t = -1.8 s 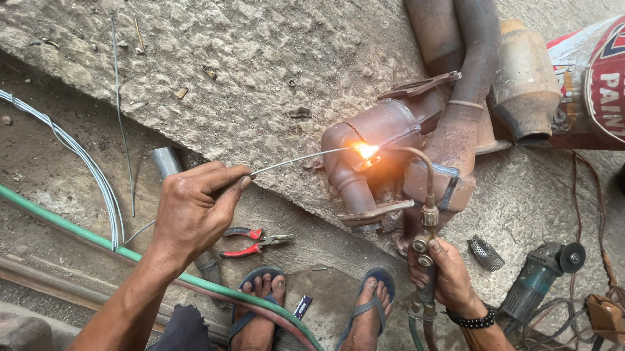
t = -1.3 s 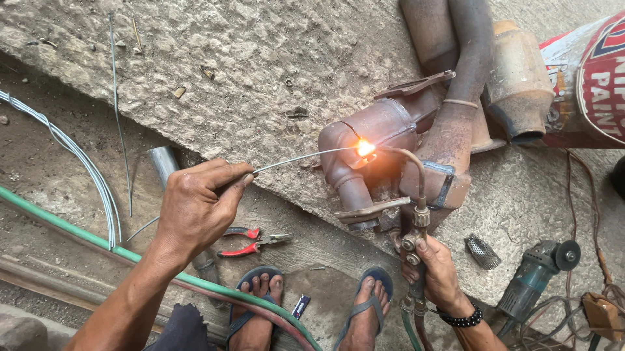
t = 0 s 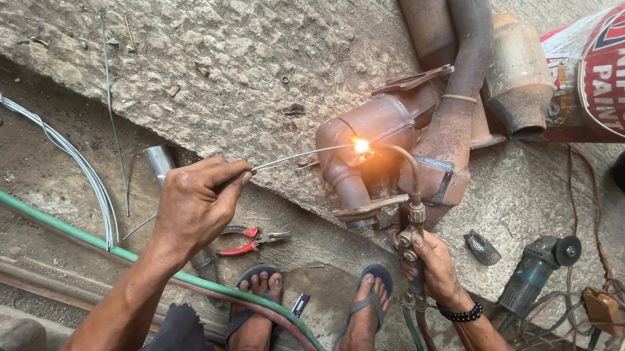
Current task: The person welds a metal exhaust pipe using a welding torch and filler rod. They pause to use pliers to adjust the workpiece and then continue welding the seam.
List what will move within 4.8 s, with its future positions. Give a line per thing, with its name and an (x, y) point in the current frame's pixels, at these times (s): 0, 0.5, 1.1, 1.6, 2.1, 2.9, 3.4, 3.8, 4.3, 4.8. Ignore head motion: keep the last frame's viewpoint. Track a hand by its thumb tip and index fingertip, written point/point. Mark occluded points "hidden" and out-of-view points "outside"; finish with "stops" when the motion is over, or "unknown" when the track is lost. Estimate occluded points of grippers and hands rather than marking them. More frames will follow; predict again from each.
brass gas welding torch: (415, 228) (414, 228) (413, 227) (413, 226) (413, 226) (414, 224) (415, 222) (415, 222) (422, 220) (448, 218)
left hand: (246, 173)/(252, 168) (248, 172)/(255, 163) (249, 171)/(255, 164) (250, 169)/(256, 164) (251, 167)/(256, 162) (252, 166)/(256, 159) (250, 165)/(256, 161) (253, 165)/(259, 161) (253, 163)/(259, 158) (234, 177)/(238, 163)
right hand: (414, 238)/(404, 247) (414, 237)/(402, 245) (413, 236)/(401, 244) (413, 235)/(401, 244) (412, 233)/(400, 243) (414, 232)/(401, 240) (416, 232)/(401, 239) (415, 230)/(400, 239) (424, 231)/(410, 238) (451, 233)/(440, 246)

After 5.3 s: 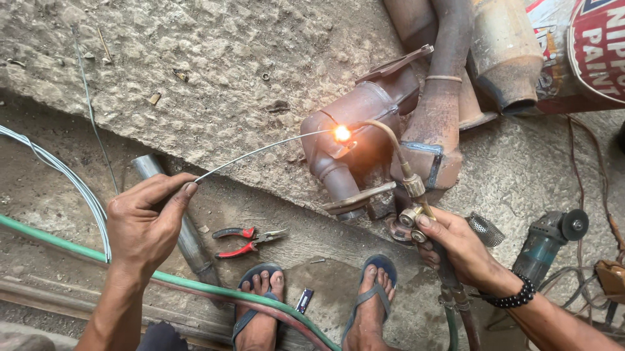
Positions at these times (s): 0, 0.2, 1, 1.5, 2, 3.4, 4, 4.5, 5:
left hand: (193, 184)/(197, 177) (193, 183)/(196, 175) (196, 182)/(195, 173) (196, 180)/(197, 171) (197, 178)/(198, 170) (198, 175)/(200, 168) (198, 173)/(201, 167) (199, 170)/(205, 164) (197, 168)/(206, 163)
right hand: (419, 221)/(409, 227) (417, 220)/(405, 224) (417, 220)/(408, 223) (417, 218)/(405, 217) (416, 218)/(406, 219) (415, 218)/(403, 218) (415, 216)/(405, 221) (415, 211)/(408, 222) (414, 208)/(409, 224)

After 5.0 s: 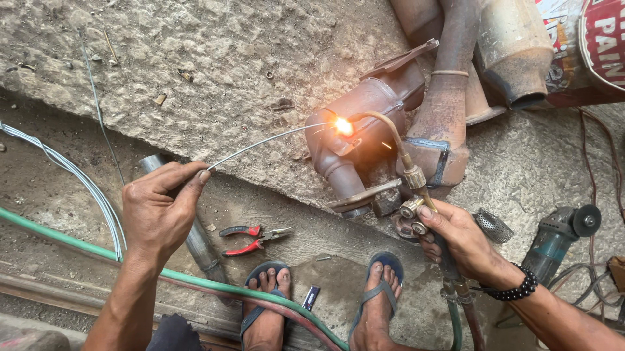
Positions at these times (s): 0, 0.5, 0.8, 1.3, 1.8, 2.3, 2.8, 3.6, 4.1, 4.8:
left hand: (202, 168)/(211, 163) (203, 167)/(212, 162) (205, 166)/(213, 161) (204, 167)/(213, 160) (205, 166)/(215, 159) (205, 166)/(215, 160) (205, 164)/(216, 160) (209, 162)/(219, 157) stops

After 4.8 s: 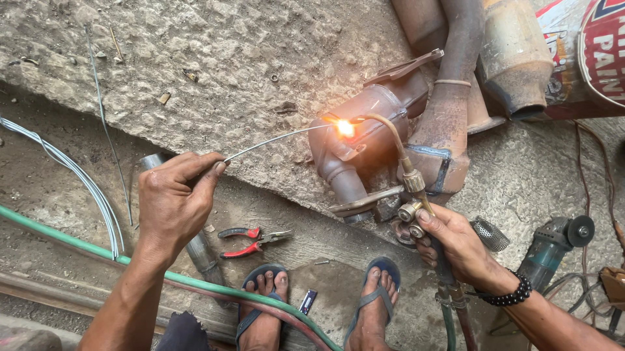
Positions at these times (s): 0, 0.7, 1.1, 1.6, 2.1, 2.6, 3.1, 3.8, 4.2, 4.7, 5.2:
left hand: (218, 162)/(228, 158) (218, 160)/(229, 155) (220, 160)/(231, 154) (220, 159)/(231, 155) (222, 156)/(232, 153) (223, 156)/(234, 153) (225, 156)/(236, 152) (225, 155)/(236, 151) stops

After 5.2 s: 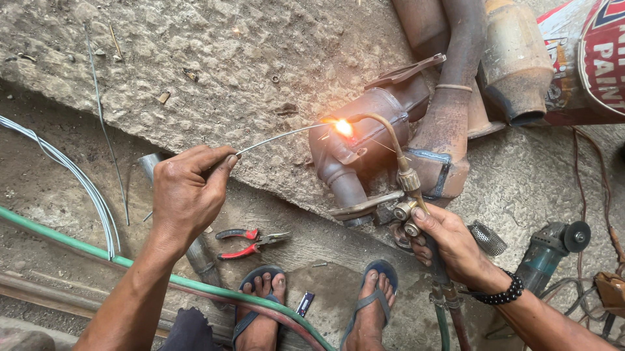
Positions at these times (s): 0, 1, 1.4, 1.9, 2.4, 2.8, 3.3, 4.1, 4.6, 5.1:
brass gas welding torch: (415, 199) (413, 196) (414, 196) (427, 192) (478, 201) (495, 210) (518, 227) (464, 262) (462, 253) (462, 253)
thin metal filler rod: (279, 136) (281, 135) (280, 135) (282, 129) (290, 124) (259, 125) (190, 111) (191, 144) stops
red-handled pliers: (254, 241) (254, 241) (254, 241) (254, 241) (254, 241) (254, 241) (254, 241) (249, 240) (284, 272) (344, 286)
left hand: (230, 154)/(240, 152) (231, 152)/(241, 150) (231, 153)/(240, 149) (228, 154)/(239, 144) (241, 174)/(246, 150) (221, 196)/(220, 177) (184, 181)/(167, 157) (258, 260)/(261, 250) (291, 298)/(306, 276) (335, 320)/(344, 268)
right hand: (415, 209)/(405, 223) (413, 208)/(406, 223) (413, 206)/(406, 221) (437, 203)/(419, 214) (482, 221)/(453, 207) (493, 220)/(470, 225) (516, 225)/(500, 240) (453, 239)/(464, 260) (453, 305)/(445, 307) (347, 312)/(334, 297)

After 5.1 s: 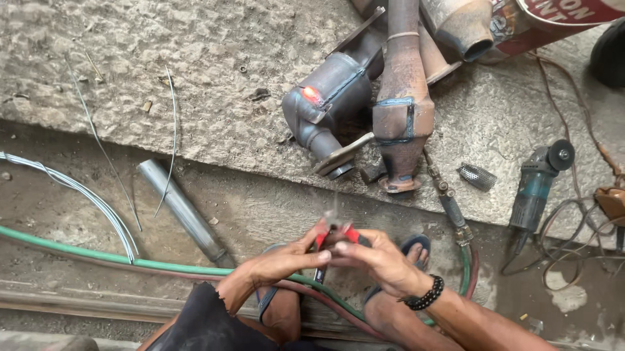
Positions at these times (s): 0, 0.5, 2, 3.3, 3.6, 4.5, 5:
brass gas welding torch: (442, 190) (442, 190) (442, 190) (442, 190) (442, 190) (496, 197) (446, 238)
thin metal filler rod: (175, 141) (175, 141) (175, 141) (175, 141) (175, 141) (164, 126) (125, 120)
red-handled pliers: (335, 232) (354, 211) (360, 189) (371, 234) (337, 241) stops
gray flanged exhaust converter: (330, 98) (330, 98) (328, 97) (307, 117) stops
left hand: (328, 254)/(332, 218) (314, 275)/(322, 252) (311, 276)/(320, 266) (309, 280)/(316, 268) (269, 242)/(273, 233) (167, 171)/(166, 168) (111, 189)/(113, 182)
right hand: (338, 246)/(326, 240) (356, 228)/(345, 221) (348, 202)/(350, 200) (362, 245)/(367, 252) (394, 232)/(389, 228) (489, 212)/(489, 198) (459, 265)/(435, 257)

